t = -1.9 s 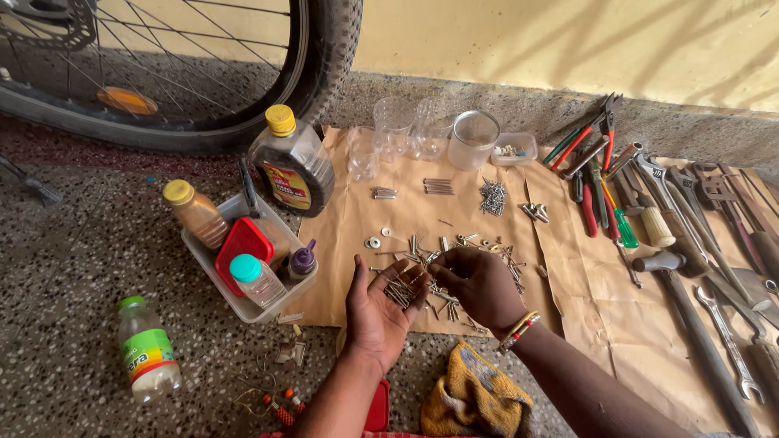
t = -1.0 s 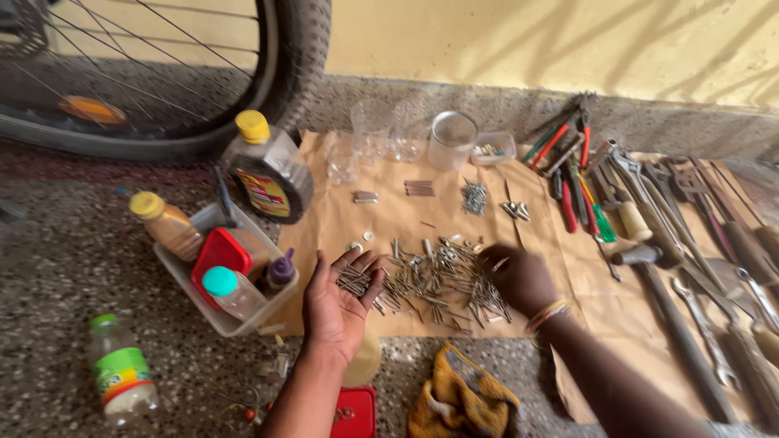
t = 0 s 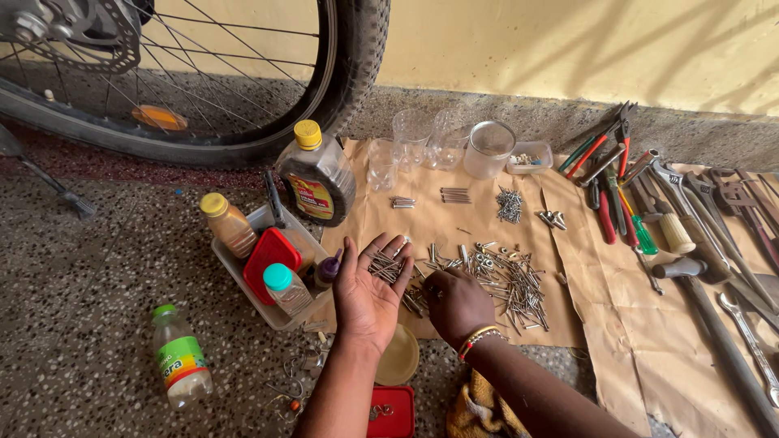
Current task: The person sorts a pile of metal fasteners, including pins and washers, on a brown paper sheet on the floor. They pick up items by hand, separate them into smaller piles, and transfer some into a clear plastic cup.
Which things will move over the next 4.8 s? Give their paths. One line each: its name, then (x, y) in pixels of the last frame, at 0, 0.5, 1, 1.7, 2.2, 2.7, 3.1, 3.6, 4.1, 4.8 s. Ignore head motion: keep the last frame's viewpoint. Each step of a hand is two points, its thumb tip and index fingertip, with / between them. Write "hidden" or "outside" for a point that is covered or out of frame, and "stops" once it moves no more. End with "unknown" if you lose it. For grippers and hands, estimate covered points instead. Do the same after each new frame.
handful of metal nails: (386, 268) (385, 266) (393, 279) (384, 277) (382, 277) (382, 275) (382, 274) (388, 277) (383, 253) (406, 278)
left hand: (345, 239)/(386, 235) (345, 239)/(387, 233) (354, 250)/(394, 249) (345, 249)/(383, 247) (344, 249)/(383, 247) (347, 248)/(384, 247) (347, 248)/(385, 246) (354, 250)/(391, 248) (347, 230)/(385, 217) (377, 254)/(408, 248)
right hand: (427, 290)/(428, 290) (415, 270)/(415, 267) (419, 243)/(419, 237) (420, 307)/(417, 302) (410, 293)/(420, 296) (417, 293)/(419, 292) (407, 295)/(404, 288) (411, 256)/(413, 244) (507, 334)/(505, 327) (526, 319)/(524, 315)

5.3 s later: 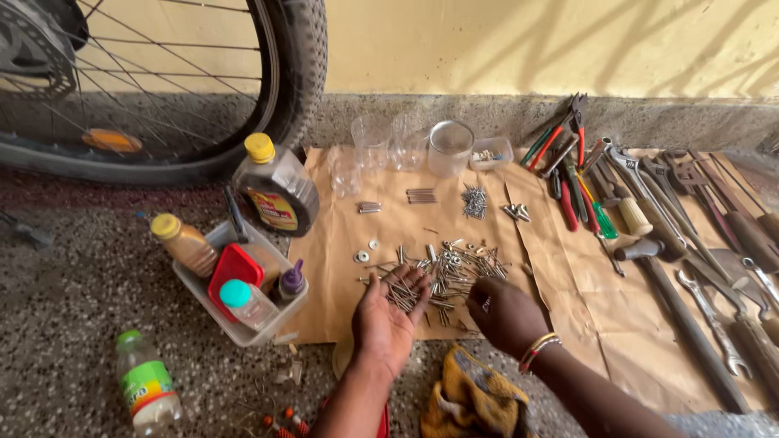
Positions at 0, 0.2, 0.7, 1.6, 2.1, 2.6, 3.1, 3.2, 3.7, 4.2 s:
handful of metal nails: (403, 296) (417, 296) (403, 284) (406, 285) (406, 276) (398, 276) (401, 278) (402, 281) (411, 280) (409, 283)
left hand: (371, 272)/(405, 269) (389, 271)/(420, 271) (371, 260)/(404, 260) (379, 263)/(410, 262) (372, 252)/(406, 250) (366, 253)/(401, 252) (366, 256)/(401, 253) (367, 256)/(402, 254) (377, 257)/(410, 255) (377, 260)/(408, 261)
right hand: (469, 301)/(475, 304) (447, 288)/(449, 285) (501, 336)/(497, 327) (488, 314)/(480, 308) (505, 306)/(505, 309) (487, 315)/(488, 316) (487, 316)/(493, 320) (486, 312)/(493, 310) (509, 283)/(510, 275) (493, 310)/(499, 310)

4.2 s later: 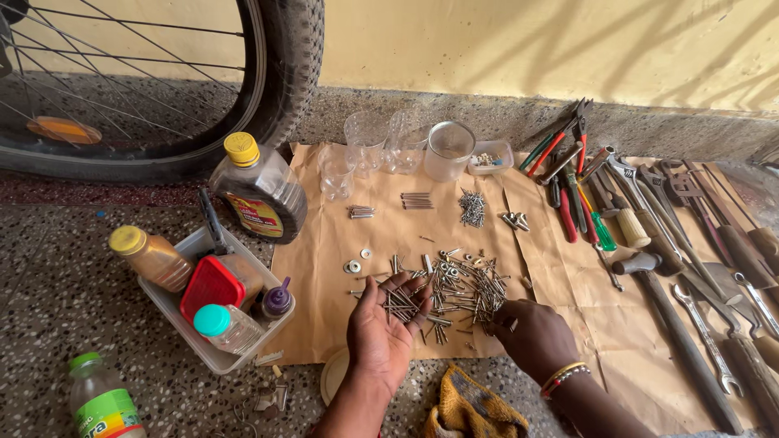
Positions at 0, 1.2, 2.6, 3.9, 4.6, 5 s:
left hand: (368, 277)/(403, 277) (367, 279)/(401, 278) (376, 278)/(415, 282) (354, 274)/(403, 277) (341, 278)/(400, 273) (340, 276)/(400, 273)
right hand: (492, 328)/(497, 328) (487, 330)/(497, 333) (458, 304)/(452, 291) (485, 304)/(488, 301) (477, 307)/(488, 309) (489, 306)/(495, 308)

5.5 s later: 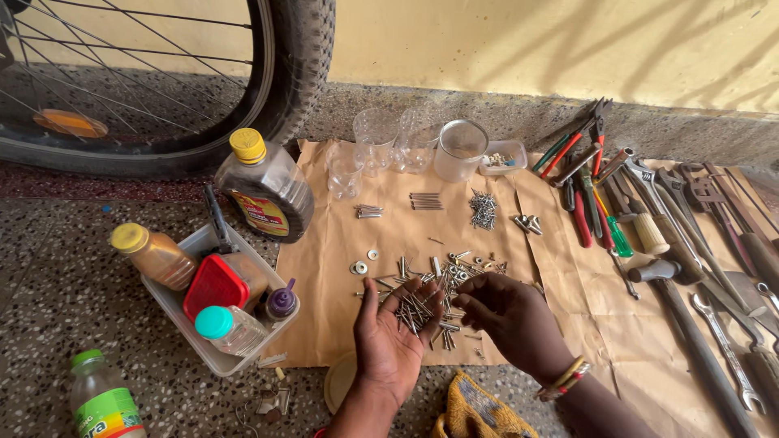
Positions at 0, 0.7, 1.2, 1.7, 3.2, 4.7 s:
handful of metal nails: (414, 311) (402, 307) (403, 308) (403, 308) (394, 304) (395, 307)
left hand: (365, 280)/(416, 283) (354, 278)/(405, 279) (356, 279)/(406, 281) (355, 279)/(405, 280) (343, 276)/(395, 275) (345, 278)/(395, 280)
right hand: (465, 303)/(463, 300) (461, 295)/(462, 295) (455, 297)/(453, 291) (470, 301)/(478, 300) (448, 305)/(456, 309) (477, 319)/(479, 317)

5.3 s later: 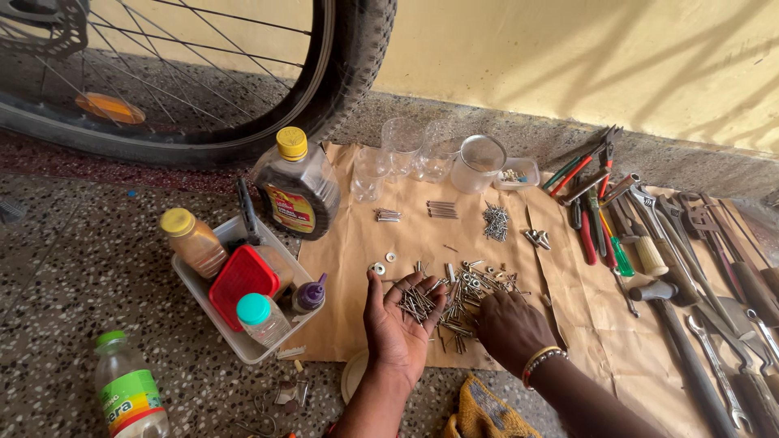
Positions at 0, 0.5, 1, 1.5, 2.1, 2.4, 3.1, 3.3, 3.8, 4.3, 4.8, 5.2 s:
handful of metal nails: (416, 303) (421, 303) (411, 299) (414, 299) (411, 298) (408, 296) stops
left hand: (368, 273)/(419, 277) (375, 270)/(424, 275) (366, 266)/(411, 270) (368, 269)/(414, 273) (365, 267)/(412, 270) (362, 267)/(409, 269) (361, 267)/(408, 270) (361, 266)/(408, 269) (357, 267)/(403, 269) (354, 268)/(400, 266) (353, 268)/(402, 267) (358, 265)/(406, 266)
right hand: (475, 320)/(492, 318) (448, 298)/(448, 296) (501, 294)/(502, 287) (491, 307)/(489, 303) (464, 297)/(472, 300) (464, 293)/(474, 303) (460, 294)/(480, 318) (467, 305)/(479, 312) (468, 286)/(474, 286) (456, 288)/(469, 298) (461, 285)/(477, 296) (454, 284)/(462, 279)

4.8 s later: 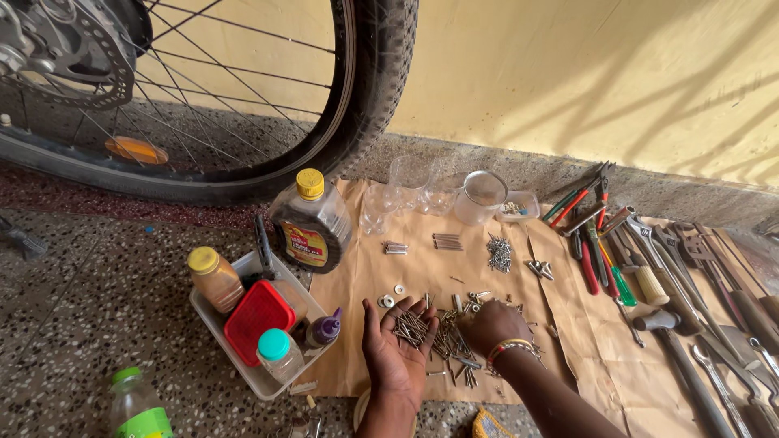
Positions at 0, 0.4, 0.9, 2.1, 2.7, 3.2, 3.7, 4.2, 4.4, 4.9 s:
handful of metal nails: (410, 327) (414, 329) (417, 331) (432, 340) (433, 343) (423, 333) (418, 333) (416, 332) (412, 328) (400, 320)
left hand: (363, 302)/(410, 301) (368, 299)/(414, 300) (371, 302)/(418, 304) (389, 310)/(433, 315) (392, 312)/(434, 318) (379, 303)/(423, 307) (374, 303)/(419, 307) (372, 302)/(417, 305) (367, 300)/(413, 302) (352, 296)/(401, 294)
right hand: (466, 318)/(483, 329) (460, 318)/(467, 312) (520, 352)/(526, 348) (492, 363)/(493, 359) (494, 340)/(499, 339) (490, 352)/(488, 351) (481, 379)/(456, 360) (465, 369)/(456, 350) (448, 371)/(456, 351) (450, 357)/(455, 361)

